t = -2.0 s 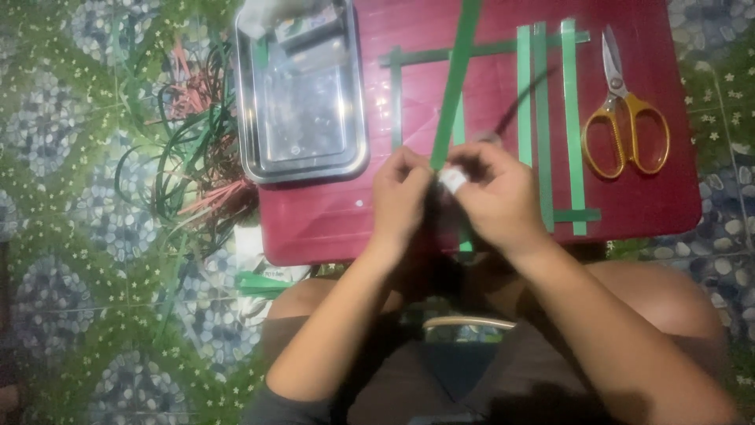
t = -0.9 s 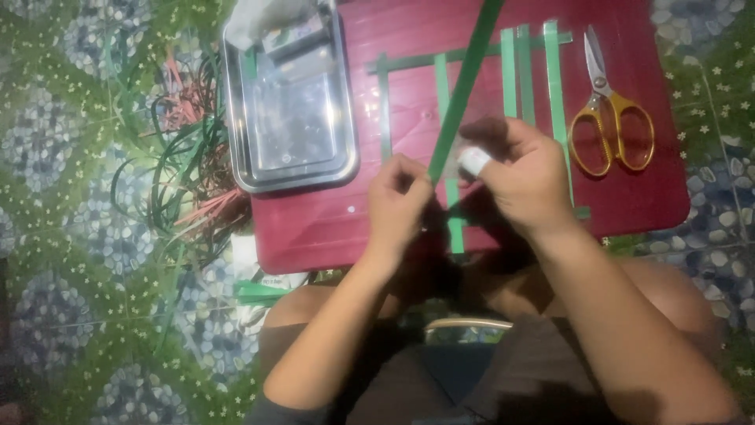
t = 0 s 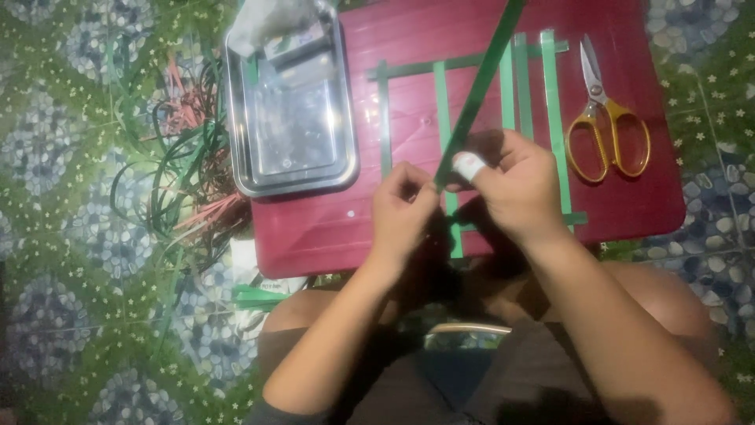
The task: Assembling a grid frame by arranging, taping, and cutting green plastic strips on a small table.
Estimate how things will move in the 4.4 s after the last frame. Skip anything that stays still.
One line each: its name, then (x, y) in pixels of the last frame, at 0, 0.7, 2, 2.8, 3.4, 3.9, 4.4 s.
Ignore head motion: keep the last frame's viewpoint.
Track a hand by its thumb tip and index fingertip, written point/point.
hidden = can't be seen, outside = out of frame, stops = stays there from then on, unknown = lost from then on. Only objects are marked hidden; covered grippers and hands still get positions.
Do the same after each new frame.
long green plastic strip: (477, 94) (478, 94) (404, 100) (388, 100) (368, 137) (456, 101) (508, 127)
clear plastic protractor: (480, 148) (480, 147) (426, 196) (421, 196) (438, 177) (452, 169) (532, 115)
left hand: (433, 189)/(429, 188) (434, 189)/(430, 189) (408, 168)/(416, 165) (396, 168)/(401, 170) (383, 173)/(391, 183) (407, 179)/(419, 174) (450, 230)/(467, 230)
right hand: (457, 159)/(460, 149) (458, 159)/(459, 150) (417, 216)/(411, 196) (409, 218)/(405, 197) (430, 199)/(428, 188) (447, 179)/(440, 181) (530, 111)/(521, 104)

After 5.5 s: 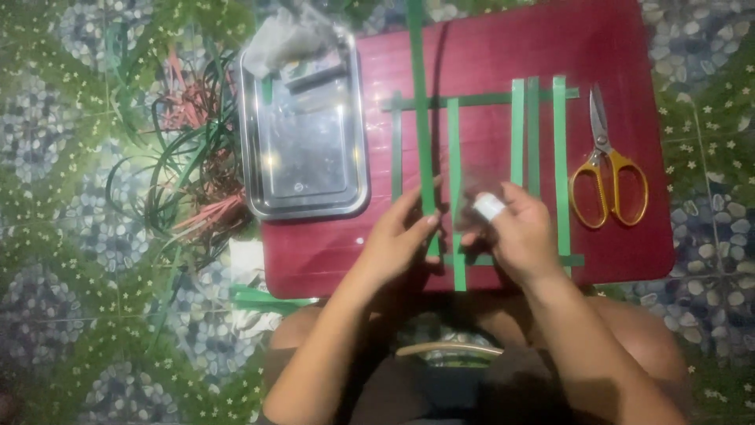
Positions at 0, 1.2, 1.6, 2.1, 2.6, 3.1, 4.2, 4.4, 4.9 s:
long green plastic strip: (420, 94) (438, 124) stops
clear plastic protractor: (477, 201) (457, 199) (457, 202) stops
left hand: (434, 220)/(436, 177) (441, 223)/(444, 197) stops
right hand: (481, 196)/(477, 193) (445, 224)/(450, 205) (445, 225)/(449, 206) (445, 227)/(450, 211) (443, 227)/(448, 213) stops

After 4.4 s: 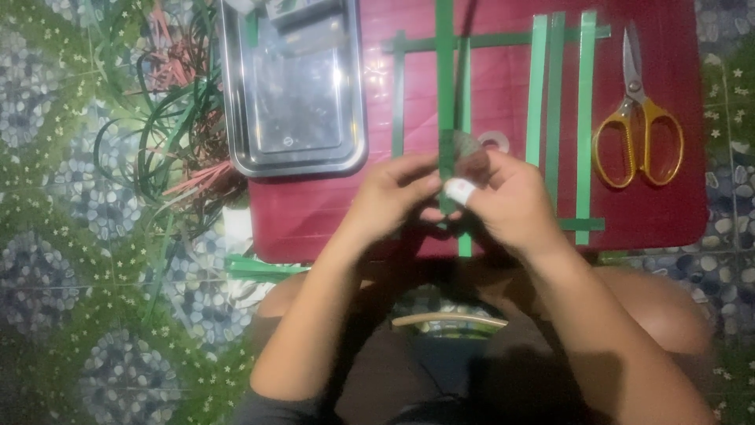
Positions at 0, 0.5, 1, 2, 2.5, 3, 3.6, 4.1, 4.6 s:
long green plastic strip: (445, 65) (445, 64) (415, 69) (406, 69) (412, 68) (416, 68) (411, 67) (500, 68) (506, 70)
clear plastic protractor: (464, 158) (464, 159) (448, 183) (437, 188) (437, 190) (441, 190) (459, 186) (505, 142) (508, 136)
left hand: (445, 181)/(448, 156) (445, 179)/(448, 154) (422, 157)/(426, 143) (411, 160)/(417, 160) (410, 161)/(415, 160) (412, 160)/(416, 157) (407, 160)/(410, 154) (456, 187)/(458, 180) (463, 190)/(466, 182)
right hand: (449, 185)/(455, 173) (449, 185)/(455, 173) (433, 197)/(439, 181) (423, 208)/(425, 186) (421, 211)/(422, 186) (419, 214)/(422, 187) (450, 203)/(451, 184) (473, 158)/(486, 144) (477, 158)/(485, 151)

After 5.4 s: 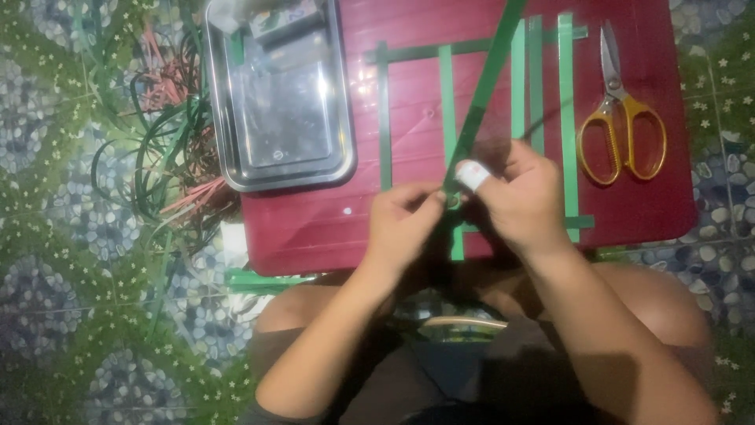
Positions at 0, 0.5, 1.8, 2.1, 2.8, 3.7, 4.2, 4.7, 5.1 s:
long green plastic strip: (491, 73) (494, 74) (394, 103) (378, 102) (387, 107) (470, 109) stops
clear plastic protractor: (488, 139) (492, 140) (424, 194) (423, 195) (460, 156) (485, 137) stops
left hand: (448, 196)/(453, 188) (449, 198)/(454, 190) (409, 165)/(418, 160) (407, 164)/(409, 158) (410, 170)/(411, 162) (447, 197)/(455, 190) (445, 197)/(453, 193) (448, 198)/(455, 191) (449, 202)/(457, 195)
right hand: (460, 166)/(469, 159) (464, 165)/(471, 158) (409, 216)/(410, 199) (416, 217)/(417, 194) (456, 176)/(464, 159) (457, 164)/(465, 153) (456, 166)/(464, 158) stops

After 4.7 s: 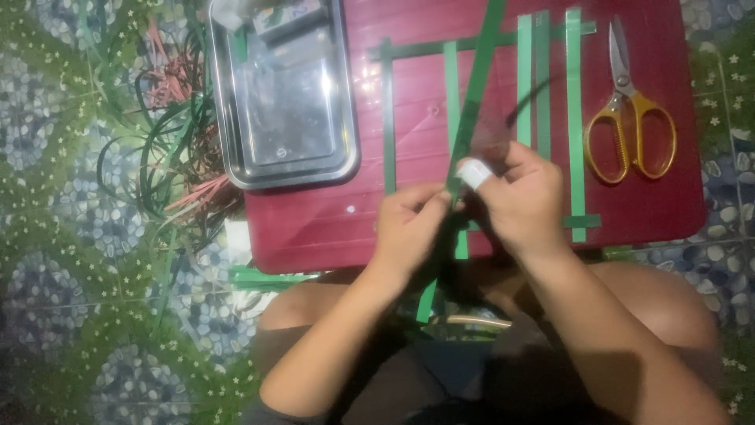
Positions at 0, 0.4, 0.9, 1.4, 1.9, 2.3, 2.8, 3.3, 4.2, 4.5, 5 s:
long green plastic strip: (472, 106) (473, 109) (413, 132) (405, 132) (402, 134) (389, 134) (373, 127) (405, 109) (436, 111) (424, 94) (386, 97)
clear plastic protractor: (485, 135) (486, 137) (437, 184) (433, 188) (432, 189) (423, 196) (434, 191) (517, 130) (511, 135) stops
yellow-handled scissors: (626, 106) (626, 106) (626, 106) (626, 106) (626, 106) (626, 106) (626, 106) (626, 106) (641, 104) (612, 103) (521, 194)
left hand: (451, 196)/(459, 189) (453, 200)/(461, 193) (423, 165)/(432, 151) (415, 162)/(427, 154) (410, 163)/(418, 160) (396, 167)/(410, 167) (377, 160)/(391, 161) (369, 159)/(389, 164) (364, 177)/(381, 194) (357, 169)/(372, 181) (348, 163)/(359, 180)
right hand: (461, 163)/(467, 159) (462, 162)/(468, 160) (421, 201)/(428, 187) (416, 204)/(422, 189) (422, 209)/(426, 196) (415, 218)/(424, 195) (424, 204)/(435, 184) (517, 151)/(534, 115) (633, 123)/(665, 132) (611, 133)/(621, 128) (517, 216)/(507, 192)

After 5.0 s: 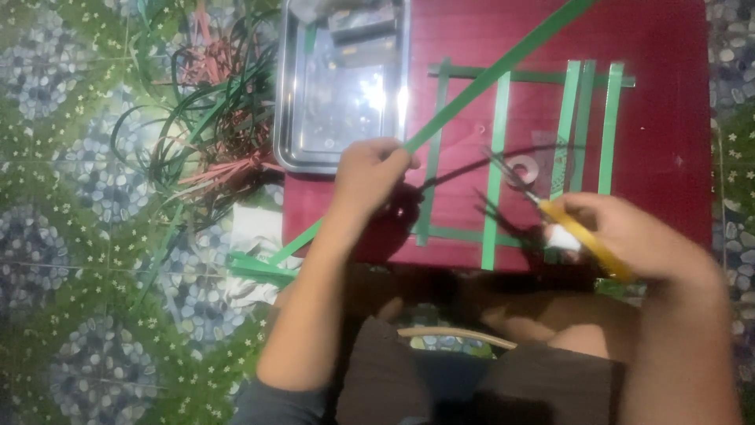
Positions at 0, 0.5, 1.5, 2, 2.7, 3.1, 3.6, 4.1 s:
long green plastic strip: (458, 104) (501, 128) (495, 130) (496, 133) (484, 123) (487, 118) (513, 135) (516, 136)
yellow-handled scissors: (554, 215) (486, 218) (486, 216) (486, 214) (492, 212) (492, 208) (494, 211) (495, 217)
left hand: (409, 157)/(415, 175) (445, 178)/(450, 186) (450, 178)/(450, 181) (448, 177)/(450, 180) (444, 166)/(447, 174) (441, 158)/(444, 173) (459, 176)/(448, 190) (459, 176)/(450, 187)
right hand: (551, 233)/(538, 213) (472, 243)/(471, 229) (476, 238)/(478, 230) (479, 240)/(484, 233) (484, 235)/(487, 234) (483, 235)/(485, 231) (473, 234)/(472, 216) (470, 243)/(482, 234)

